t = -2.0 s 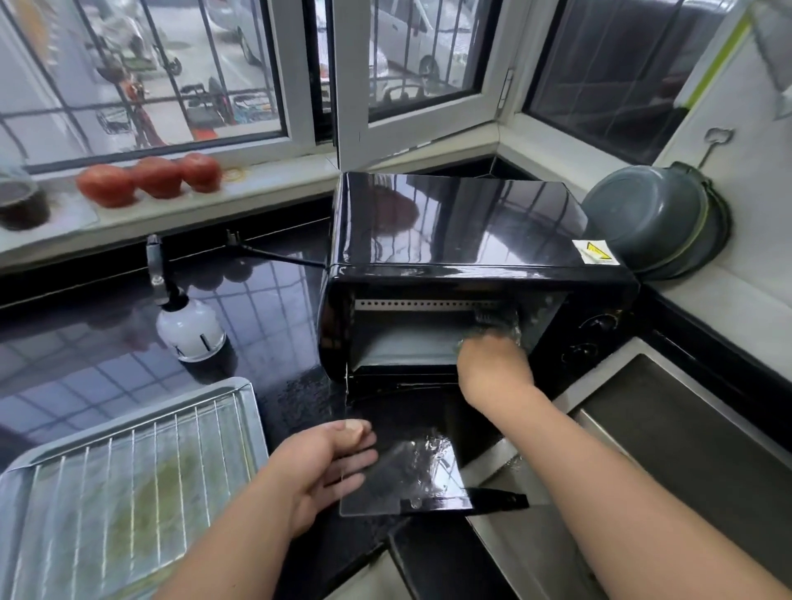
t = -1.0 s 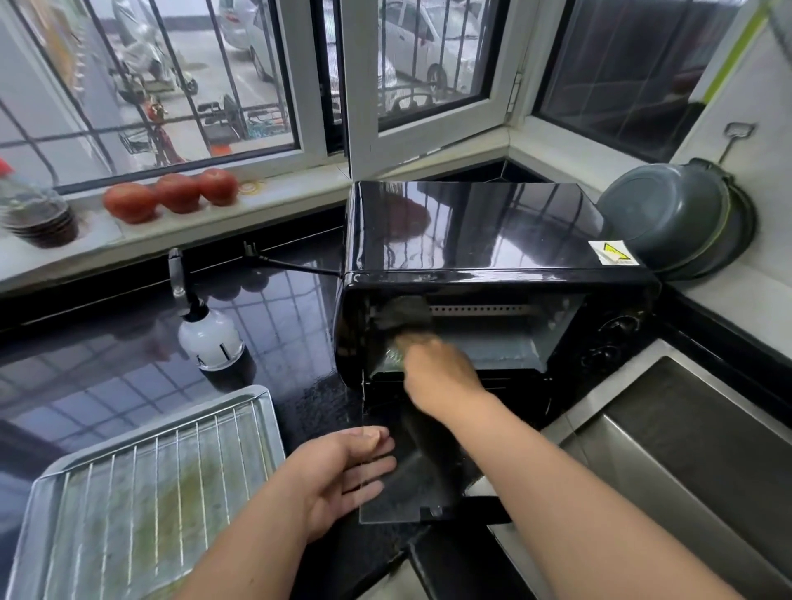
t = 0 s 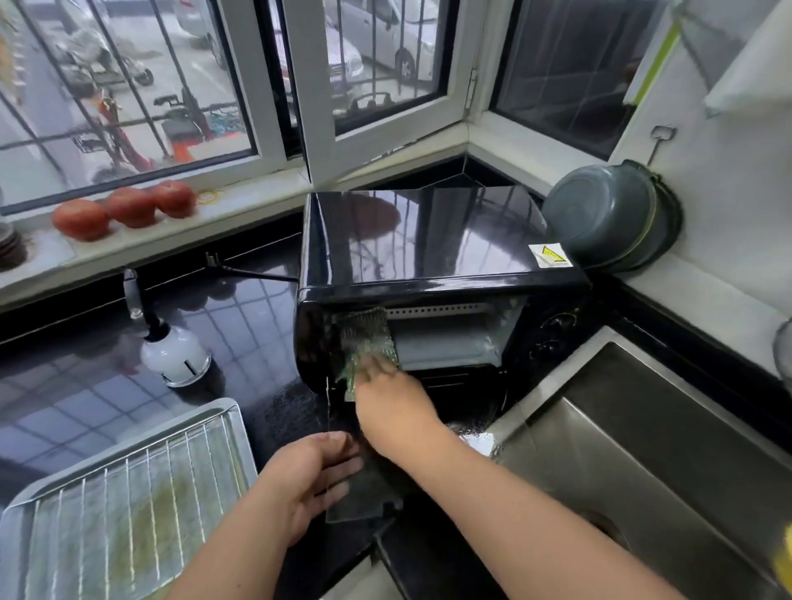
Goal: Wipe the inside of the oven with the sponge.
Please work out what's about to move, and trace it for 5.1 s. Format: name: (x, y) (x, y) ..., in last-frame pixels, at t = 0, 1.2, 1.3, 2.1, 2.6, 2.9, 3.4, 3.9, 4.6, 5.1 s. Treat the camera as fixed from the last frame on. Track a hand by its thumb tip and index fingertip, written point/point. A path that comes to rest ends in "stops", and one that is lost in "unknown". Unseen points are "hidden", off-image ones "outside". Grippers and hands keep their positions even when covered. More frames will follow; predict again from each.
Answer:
green mesh scouring sponge: (368, 344) (465, 347) (479, 334) (463, 269) (453, 238) (448, 233) (462, 256) (420, 308) (332, 357) (317, 363)
black toaster oven: (433, 307) (431, 295) (432, 292) (434, 307) (432, 283) (429, 276) (429, 273) (418, 305) (428, 310) (428, 312)
left hand: (341, 444)/(355, 439) (305, 330)/(353, 256) (303, 323)/(350, 249) (308, 217)/(368, 212) (328, 206)/(359, 158) (261, 350)/(336, 321) (307, 332)/(381, 299) (274, 351)/(337, 342) (260, 368)/(304, 346) (261, 381)/(305, 352)
right hand: (378, 393)/(369, 355) (486, 386)/(460, 355) (493, 368)/(471, 353) (491, 265)/(477, 269) (488, 217)/(476, 234) (481, 215)/(476, 224) (497, 222)/(487, 231) (439, 300)/(421, 313) (321, 352)/(348, 353) (306, 356)/(321, 359)

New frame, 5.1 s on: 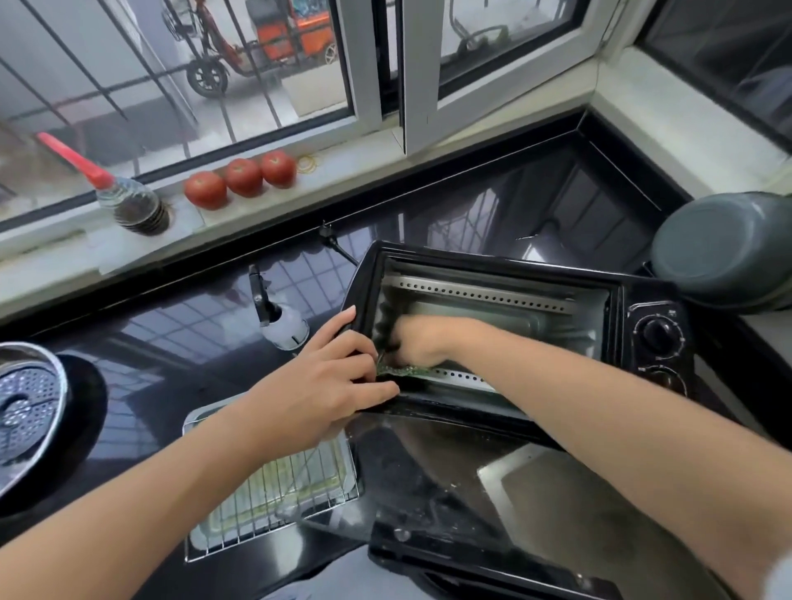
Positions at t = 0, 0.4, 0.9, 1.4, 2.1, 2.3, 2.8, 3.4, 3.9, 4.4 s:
green mesh scouring sponge: (398, 370) (547, 399) (540, 397) (543, 398) (462, 384) (538, 390) (419, 353) (462, 373) (432, 365) (499, 385)
right hand: (390, 365)/(402, 364) (547, 398)/(552, 383) (540, 394)/(545, 384) (541, 394)/(554, 386) (467, 384)/(475, 372) (539, 380)/(558, 382) (400, 348)/(405, 369) (432, 360)/(440, 363) (402, 353)/(408, 368) (459, 372)/(468, 359)

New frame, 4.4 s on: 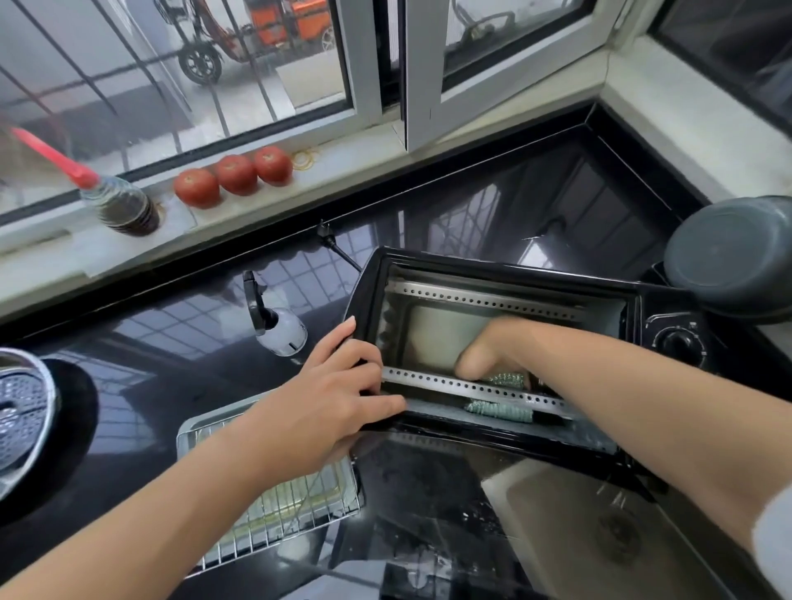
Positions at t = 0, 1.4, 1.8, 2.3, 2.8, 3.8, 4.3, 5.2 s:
green mesh scouring sponge: (504, 393) (533, 392) (499, 385) (413, 366) (483, 372) (450, 371) hidden hidden
right hand: (463, 381)/(472, 366) (482, 380)/(501, 364) (455, 369)/(474, 360) (403, 371)/(404, 370) (458, 371)/(468, 363) (426, 371)/(431, 360) (397, 372)/(397, 382) (436, 387)/(430, 382)

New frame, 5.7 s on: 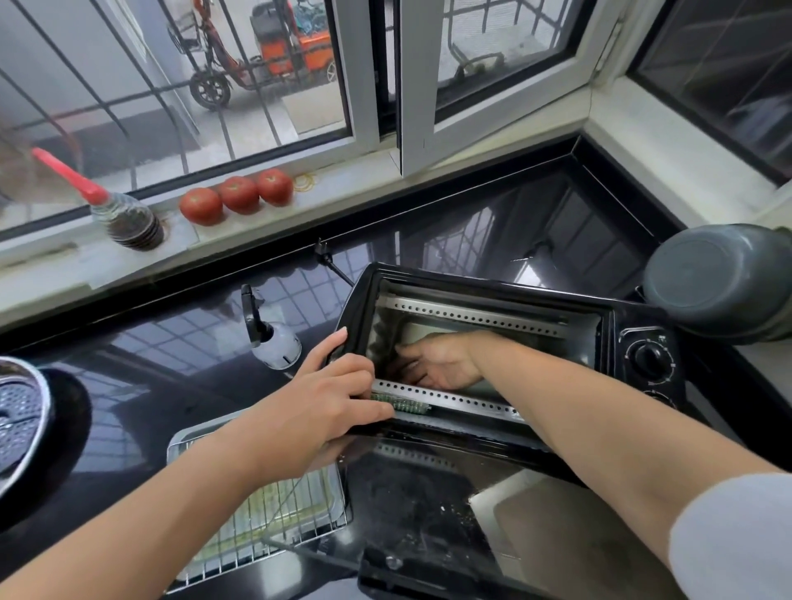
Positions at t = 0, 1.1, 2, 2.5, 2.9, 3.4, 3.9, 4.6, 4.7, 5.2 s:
green mesh scouring sponge: (402, 403) (417, 407) (414, 398) (451, 415) (457, 416) (407, 406) (411, 405) (457, 411) (417, 404) hidden
right hand: (392, 352)/(387, 380) (422, 407)/(410, 382) (417, 390)/(423, 390) (402, 410)/(398, 391) (444, 411)/(414, 393) (388, 403)/(396, 396) (399, 348)/(414, 380) (444, 383)/(457, 401) (429, 383)/(438, 401) (487, 400)/(502, 409)

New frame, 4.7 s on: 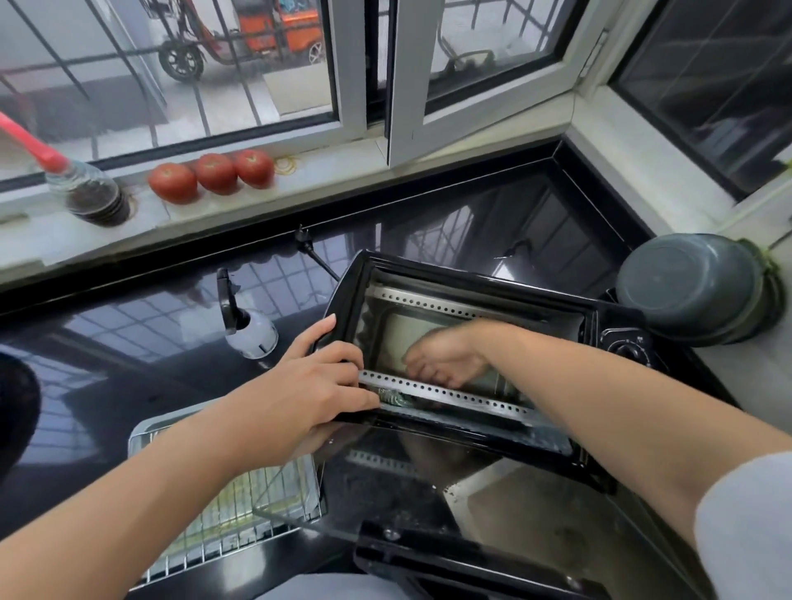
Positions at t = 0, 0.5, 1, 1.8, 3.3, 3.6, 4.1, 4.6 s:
green mesh scouring sponge: (396, 397) hidden hidden (484, 415) hidden hidden hidden (402, 323)
left hand: (342, 416)/(375, 407) (342, 419)/(375, 411) (350, 418)/(375, 407) (347, 418)/(375, 408) (344, 418)/(377, 407) (336, 417)/(377, 406) (333, 417)/(378, 408) (326, 408)/(381, 405)
right hand: (409, 376)/(417, 394) (465, 394)/(480, 403) (462, 390)/(483, 402) (425, 375)/(463, 392) (386, 370)/(394, 384) (366, 366)/(367, 381) (391, 358)/(385, 355) (392, 348)/(388, 333)

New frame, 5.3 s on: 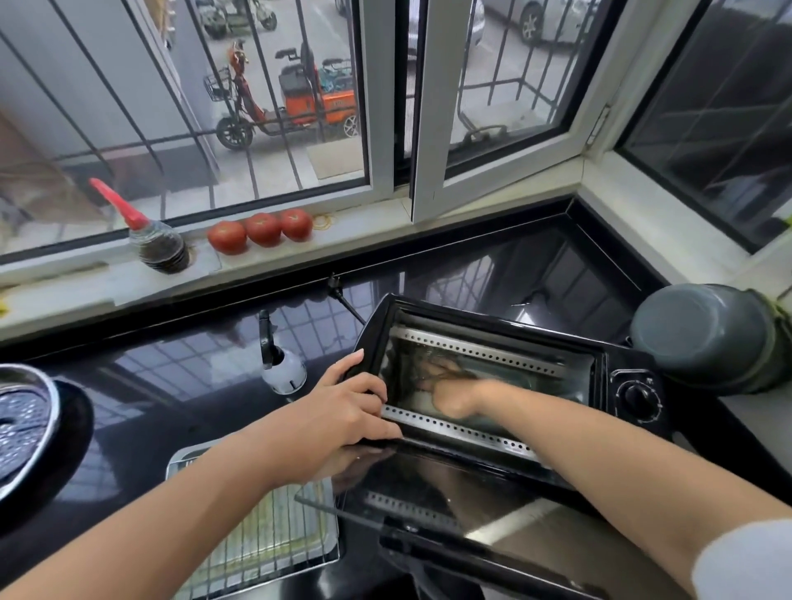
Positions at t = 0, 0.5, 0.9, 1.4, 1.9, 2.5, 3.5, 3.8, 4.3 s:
green mesh scouring sponge: (429, 371) (433, 375) (417, 382) (419, 390) (410, 380) (433, 381) (450, 396) (446, 395) (446, 368)
left hand: (372, 439)/(401, 437) (366, 435)/(400, 434) (364, 437)/(402, 437) (356, 437)/(400, 439) (365, 441)/(397, 440) (376, 432)/(402, 436) (385, 427)/(405, 430) (377, 439)/(403, 437) (374, 436)/(403, 435)
right hand: (436, 389)/(415, 386) (460, 400)/(432, 398) (437, 409)/(418, 398) (437, 394)/(409, 369) (421, 388)/(401, 366) (445, 399)/(418, 380) (491, 399)/(492, 379) (461, 401)/(445, 390) (467, 379)/(453, 371)

